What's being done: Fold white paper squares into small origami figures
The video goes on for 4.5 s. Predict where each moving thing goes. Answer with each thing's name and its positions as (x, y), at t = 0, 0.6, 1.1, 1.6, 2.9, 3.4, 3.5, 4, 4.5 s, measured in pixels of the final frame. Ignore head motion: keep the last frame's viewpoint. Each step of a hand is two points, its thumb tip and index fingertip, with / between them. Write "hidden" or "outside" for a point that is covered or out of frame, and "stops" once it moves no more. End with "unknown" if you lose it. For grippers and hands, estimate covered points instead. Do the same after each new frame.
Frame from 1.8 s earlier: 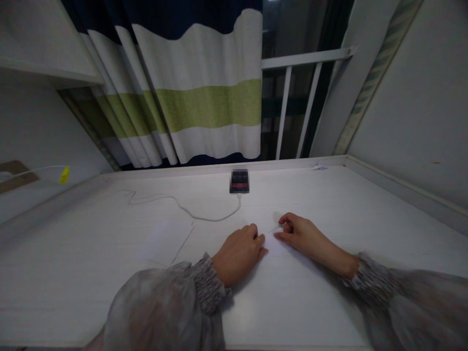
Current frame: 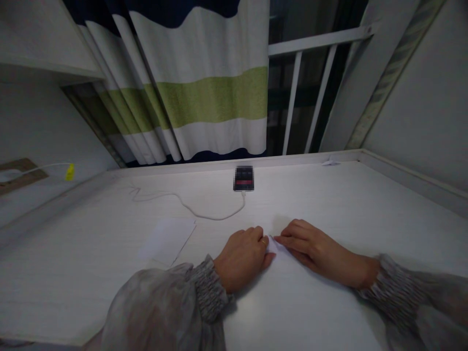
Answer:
right hand: (287, 248)/(272, 244) (289, 254)/(277, 251) (287, 257)/(275, 253) (291, 257)/(274, 252) (292, 261)/(275, 256) (293, 261)/(276, 262) (293, 264)/(275, 263) (301, 260)/(278, 252) (300, 254)/(277, 243)

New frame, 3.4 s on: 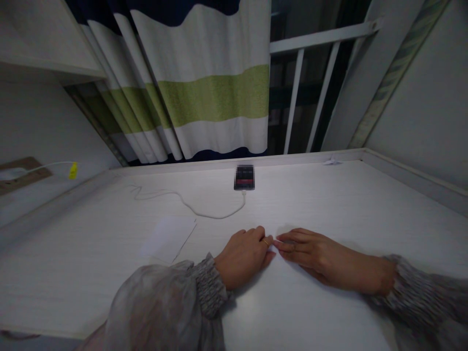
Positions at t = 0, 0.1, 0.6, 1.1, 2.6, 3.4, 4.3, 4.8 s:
right hand: (292, 260)/(276, 260) (293, 262)/(275, 261) (301, 258)/(278, 250) (300, 252)/(277, 242) (307, 272)/(282, 246) (315, 260)/(300, 256) (296, 269)/(278, 245) (315, 276)/(296, 257)

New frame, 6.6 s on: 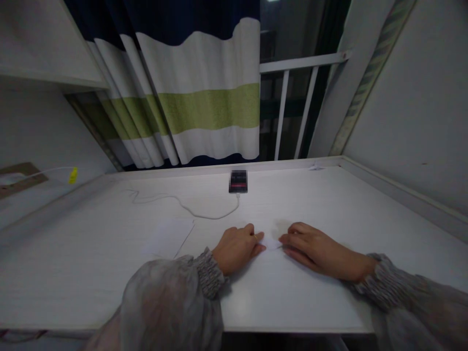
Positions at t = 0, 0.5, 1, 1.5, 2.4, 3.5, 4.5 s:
folded white paper: (271, 240) (268, 240) (267, 244) (269, 241) (269, 243) (245, 215) (259, 216)
left hand: (264, 249)/(265, 235) (266, 249)/(263, 241) (265, 251)/(263, 239) (265, 251)/(262, 239) (265, 253)/(266, 241) (248, 215)/(241, 209) (252, 216)/(249, 219)
right hand: (287, 249)/(279, 246) (278, 262)/(266, 256) (279, 264)/(274, 266) (280, 246)/(277, 241) (272, 255)/(276, 246) (253, 214)/(250, 220) (259, 215)/(261, 222)

